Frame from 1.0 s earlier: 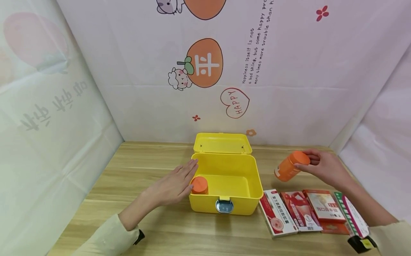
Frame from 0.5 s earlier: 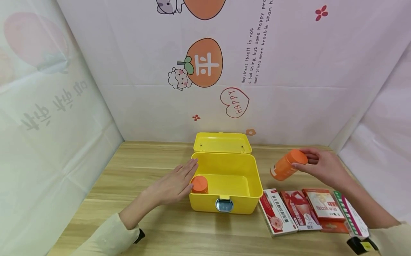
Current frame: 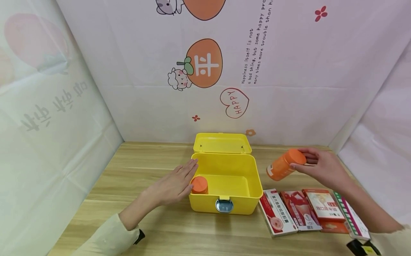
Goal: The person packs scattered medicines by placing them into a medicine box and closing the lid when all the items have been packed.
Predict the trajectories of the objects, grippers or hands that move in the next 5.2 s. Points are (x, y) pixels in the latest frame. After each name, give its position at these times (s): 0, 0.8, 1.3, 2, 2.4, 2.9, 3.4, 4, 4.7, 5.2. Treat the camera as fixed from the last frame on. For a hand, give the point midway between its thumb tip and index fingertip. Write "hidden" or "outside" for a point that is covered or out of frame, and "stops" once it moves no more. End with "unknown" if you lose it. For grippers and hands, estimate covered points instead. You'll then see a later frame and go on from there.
orange medicine bottle: (286, 164) (279, 161) (273, 161) (262, 161) (254, 162) (243, 163) (235, 164) (226, 165) (218, 165) (212, 166)
right hand: (297, 159) (290, 156) (284, 155) (272, 156) (263, 156) (251, 158) (241, 159) (232, 160) (222, 161) (216, 163)

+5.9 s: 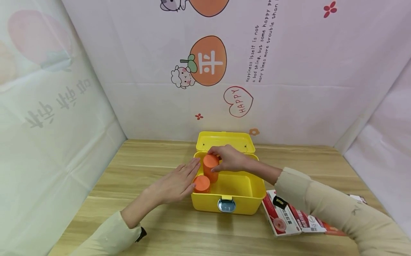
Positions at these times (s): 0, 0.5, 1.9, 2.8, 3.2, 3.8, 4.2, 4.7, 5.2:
right hand: (213, 164) (211, 164) (204, 167) (213, 164) (219, 163) (230, 161) (232, 162) (237, 166) (247, 168)

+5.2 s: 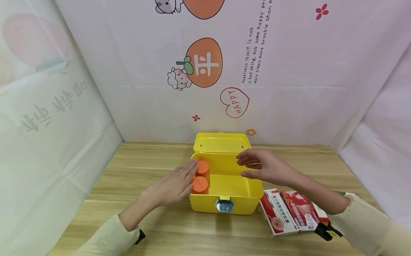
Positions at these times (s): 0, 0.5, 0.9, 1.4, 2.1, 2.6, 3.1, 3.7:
right hand: (243, 167) (254, 170) (264, 171) (283, 172) (311, 179) (324, 185) (330, 192) (347, 196)

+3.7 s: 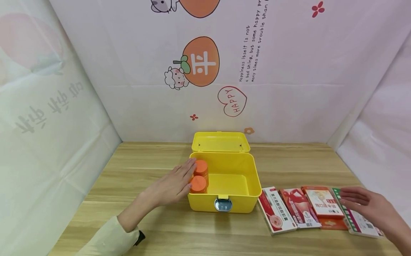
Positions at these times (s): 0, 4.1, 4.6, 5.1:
white, green and magenta medicine carton: (357, 216) (362, 205) (357, 203) (351, 201)
right hand: (344, 193) (374, 199) unknown

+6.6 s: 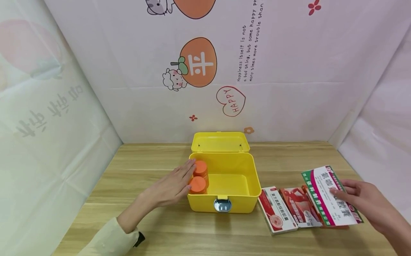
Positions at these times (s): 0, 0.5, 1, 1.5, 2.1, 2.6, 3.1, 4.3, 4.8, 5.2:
white, green and magenta medicine carton: (331, 197) (324, 196) (317, 194) (310, 193) (298, 192) (288, 189) (281, 187) (261, 177) (251, 174) (247, 172)
right hand: (338, 184) (331, 183) (323, 183) (315, 182) (305, 180) (293, 179) (284, 176) (260, 168) (250, 165) (246, 165)

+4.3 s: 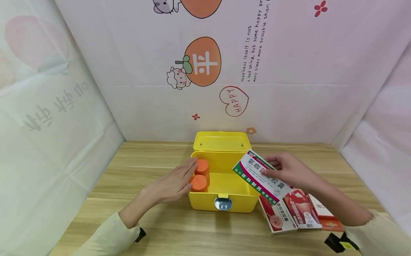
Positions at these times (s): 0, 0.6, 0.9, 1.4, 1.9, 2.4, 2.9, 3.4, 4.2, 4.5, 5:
white, green and magenta medicine carton: (262, 177) (252, 174) (248, 172) (241, 171) (236, 171) (233, 176) (231, 180) (230, 182) (228, 186) (227, 188) (226, 189)
right hand: (262, 169) (252, 165) (248, 165) (242, 163) (237, 165) (232, 169) (231, 175) (230, 177) (228, 182) (228, 186) (227, 187)

